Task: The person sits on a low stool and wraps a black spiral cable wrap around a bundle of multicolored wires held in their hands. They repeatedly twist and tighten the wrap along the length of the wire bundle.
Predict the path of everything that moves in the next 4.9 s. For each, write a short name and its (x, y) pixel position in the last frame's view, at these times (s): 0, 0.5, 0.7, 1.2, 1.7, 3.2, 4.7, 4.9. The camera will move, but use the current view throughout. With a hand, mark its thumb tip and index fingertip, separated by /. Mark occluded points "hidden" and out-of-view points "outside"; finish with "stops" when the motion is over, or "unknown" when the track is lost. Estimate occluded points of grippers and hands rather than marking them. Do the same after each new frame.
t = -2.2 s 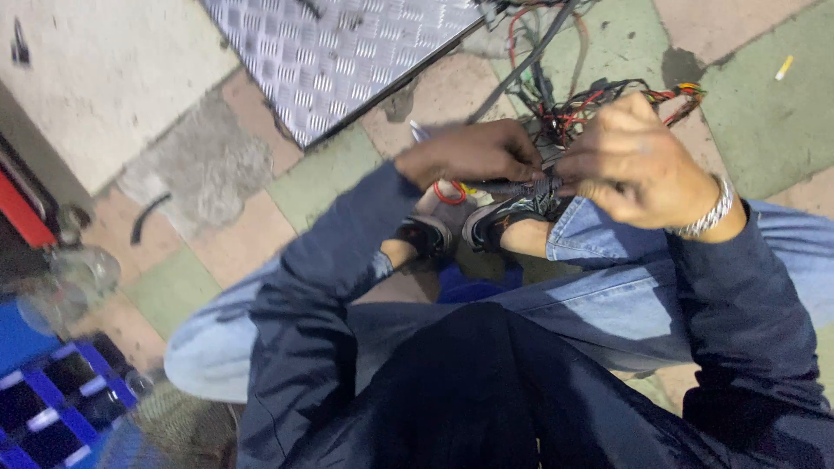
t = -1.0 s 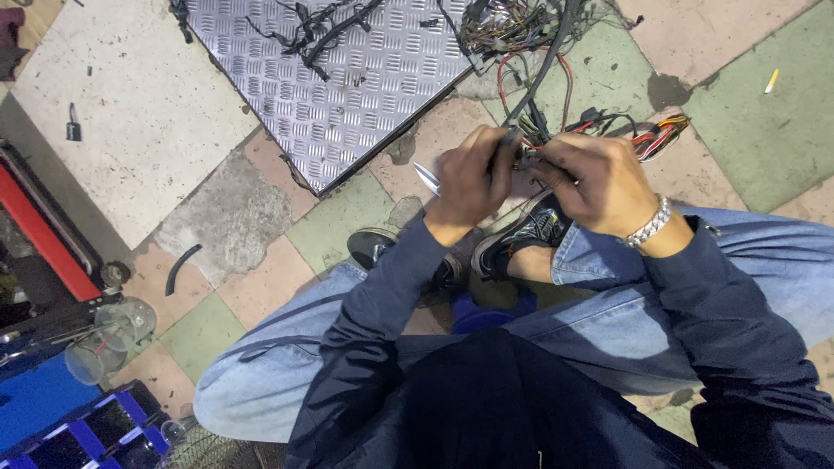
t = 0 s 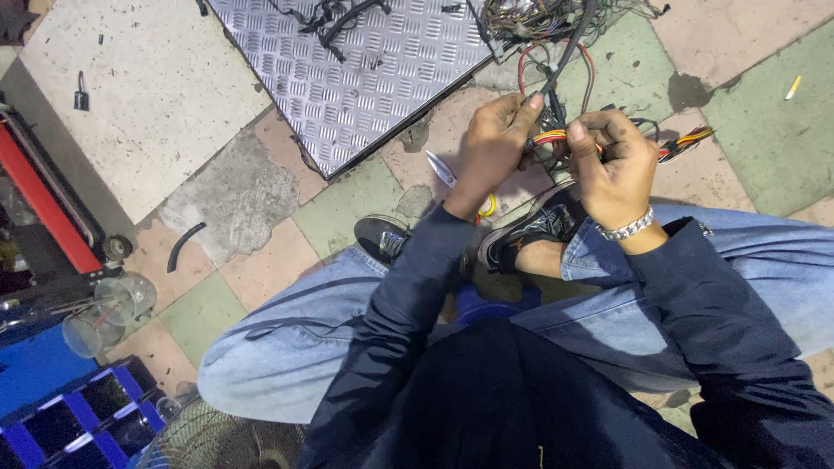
multicolored wire harness with black wrap: (553, 135) (557, 162) (548, 140) (570, 135) (544, 129) (550, 119) (505, 147) (513, 143)
left hand: (532, 95)/(534, 111) (520, 161)/(524, 161) (494, 127)/(502, 113) (568, 147)/(562, 124) (523, 110)/(531, 88) (479, 113)/(488, 106) (506, 155)/(504, 137) (501, 151)/(505, 134)
right hand: (577, 120)/(573, 125) (576, 105)/(569, 120) (605, 84)/(581, 101) (566, 106)/(570, 80) (566, 109)/(547, 101) (575, 129)/(562, 131) (508, 161)/(504, 150) (515, 155)/(504, 148)

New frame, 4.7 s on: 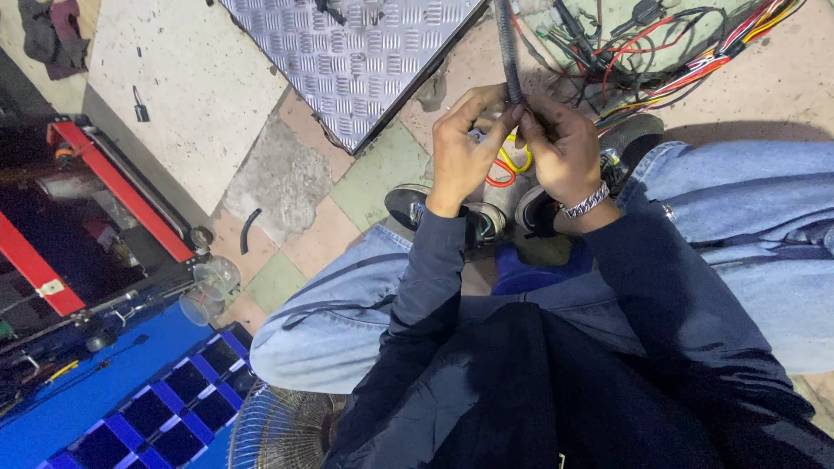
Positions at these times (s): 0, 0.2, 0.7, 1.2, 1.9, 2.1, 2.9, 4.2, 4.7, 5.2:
multicolored wire harness with black wrap: (516, 102) (520, 99) (518, 101) (517, 102) (506, 109) (510, 106) (513, 107) (678, 81) (698, 77) (670, 111)
left hand: (517, 113)/(511, 91) (506, 112)/(507, 90) (514, 113)/(508, 102) (503, 120)/(508, 108) (504, 127)/(492, 125) (492, 115)/(493, 113) (525, 98)/(529, 88) (653, 130)/(654, 124) (688, 101)/(703, 77) (649, 143)/(682, 97)
right hand: (523, 117)/(519, 104) (523, 114)/(514, 104) (521, 113)/(519, 95) (520, 115)/(517, 99) (515, 118)/(508, 108) (519, 115)/(516, 111) (523, 117)/(518, 149) (707, 90)/(709, 73) (718, 89)/(722, 70) (681, 117)/(693, 114)

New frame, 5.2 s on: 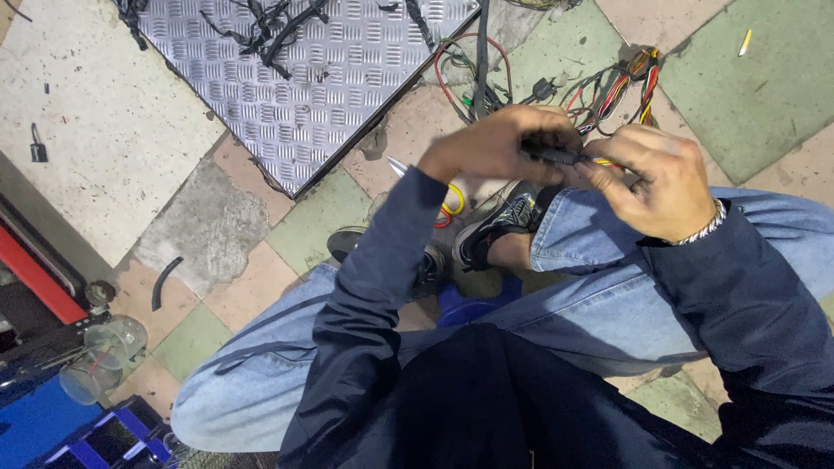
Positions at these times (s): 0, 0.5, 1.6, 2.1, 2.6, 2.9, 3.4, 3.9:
left hand: (562, 181)/(580, 147) (572, 126)/(570, 129) (584, 161)/(581, 142) (553, 145)/(583, 116) (574, 137)/(577, 117) (563, 202)/(576, 202) (563, 163)/(561, 124) (567, 138)/(584, 103)
right hand: (581, 161)/(589, 159) (587, 159)/(589, 153) (591, 150)/(604, 143) (589, 155)/(592, 145) (587, 158)/(584, 143) (595, 147)/(593, 139) (583, 158)/(591, 140) (588, 152)/(596, 140)

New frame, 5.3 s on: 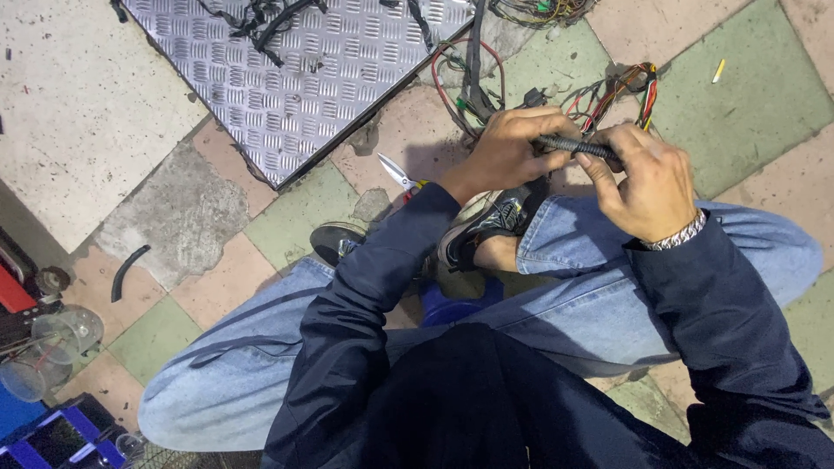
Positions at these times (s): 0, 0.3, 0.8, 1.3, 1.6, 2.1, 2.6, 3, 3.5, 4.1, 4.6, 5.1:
multicolored wire harness with black wrap: (577, 146) (575, 147) (585, 129) (571, 131) (579, 133) (581, 133) (583, 128) (559, 131) (561, 126) (557, 127) (545, 130) (541, 137)
black wrapping tape roll: hidden hidden hidden hidden hidden hidden hidden (559, 210) hidden hidden (554, 158) (572, 266)
left hand: (573, 158)/(577, 139) (584, 169)/(579, 102) (571, 156)/(584, 130) (572, 152)/(577, 102) (577, 143)/(578, 126) (561, 133)/(588, 85) (581, 113)/(589, 88) (537, 248)/(571, 234) (563, 139)/(564, 122) (551, 137)/(586, 97) (534, 189)/(551, 167) (554, 305)/(561, 291)
right hand: (585, 155)/(598, 147) (583, 157)/(599, 156) (600, 141)/(605, 130) (588, 143)/(604, 136) (595, 139)/(609, 140) (592, 139)/(599, 149) (597, 158)/(592, 143) (575, 140)/(596, 144) (576, 133)/(583, 127) (569, 134)/(575, 128) (569, 139)/(594, 152) (551, 145)/(565, 133)

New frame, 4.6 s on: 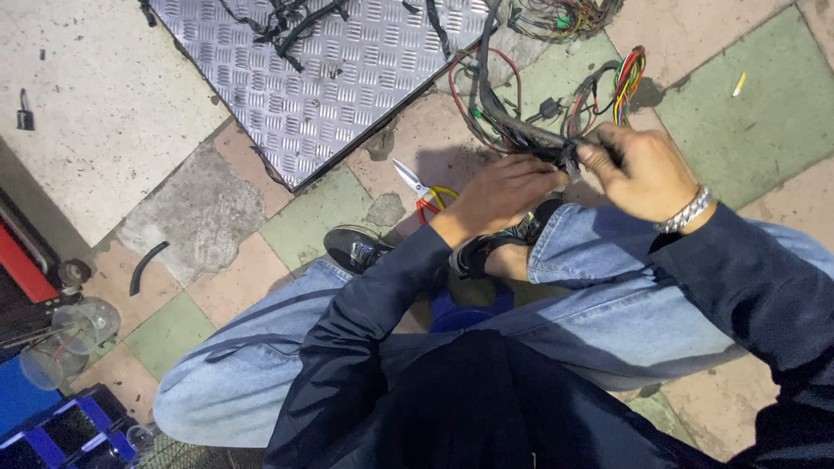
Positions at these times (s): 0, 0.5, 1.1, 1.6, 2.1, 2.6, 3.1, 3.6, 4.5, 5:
multicolored wire harness with black wrap: (560, 141) (556, 148) (565, 155) (570, 147) (577, 120) (557, 97) (480, 141) (440, 116) (441, 180) (421, 182)
black wrapping tape roll: (568, 169) (583, 277) hidden hidden (564, 178) (519, 151) (471, 123) (419, 92) (433, 142) (439, 163)
left hand: (547, 199)/(565, 178) (565, 316)/(571, 302) (572, 167)/(557, 152) (550, 139)/(590, 116) (550, 220)/(565, 214) (531, 98)/(540, 81) (457, 150)/(461, 129) (407, 160)/(418, 162) (412, 187)/(410, 188) (405, 186)/(408, 188)
right hand: (584, 151)/(608, 165) (566, 156)/(580, 144) (577, 165)/(590, 154) (576, 156)/(580, 140) (606, 130)/(596, 136) (553, 125)/(544, 86) (470, 98)/(472, 81) (415, 106)/(412, 76) (458, 157)/(471, 170) (430, 174)/(443, 192)

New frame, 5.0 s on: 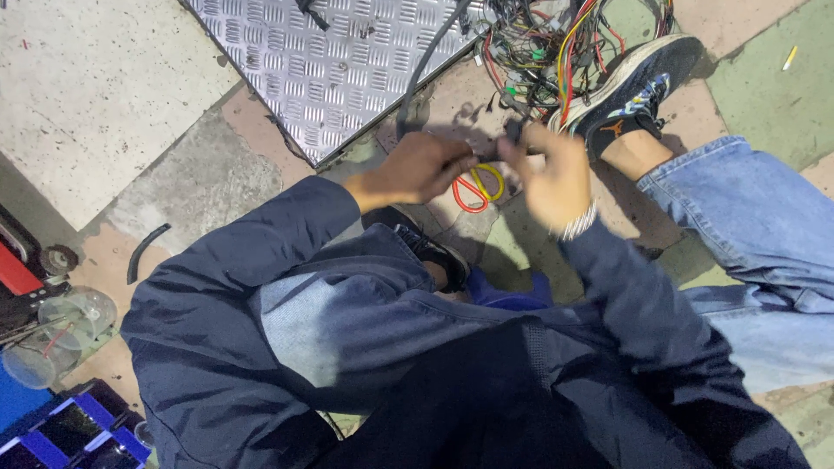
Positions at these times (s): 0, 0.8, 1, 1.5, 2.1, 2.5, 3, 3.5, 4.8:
multicolored wire harness with black wrap: (493, 154) (487, 152) (491, 154) (495, 158) (496, 152) (508, 163) (517, 135) (513, 145) (553, 81)
black wrapping tape roll: (513, 132) (501, 130) (498, 129) (489, 128) (506, 145) (532, 175) hidden hidden (529, 273)
left hand: (479, 158)/(475, 160) (479, 168)/(484, 146) (474, 150)/(488, 135) (479, 136)/(491, 132) (499, 166)/(496, 143) (515, 207)/(523, 196) (455, 176)/(466, 174) (511, 161)/(514, 142) (504, 271)/(535, 279)
right hand: (503, 144)/(516, 165) (491, 163)/(494, 136) (487, 165)/(487, 155) (494, 163)/(502, 148) (503, 167)/(507, 158) (500, 175)/(518, 158) (520, 148)/(530, 134) (524, 153)/(525, 133) (583, 96)/(585, 87)

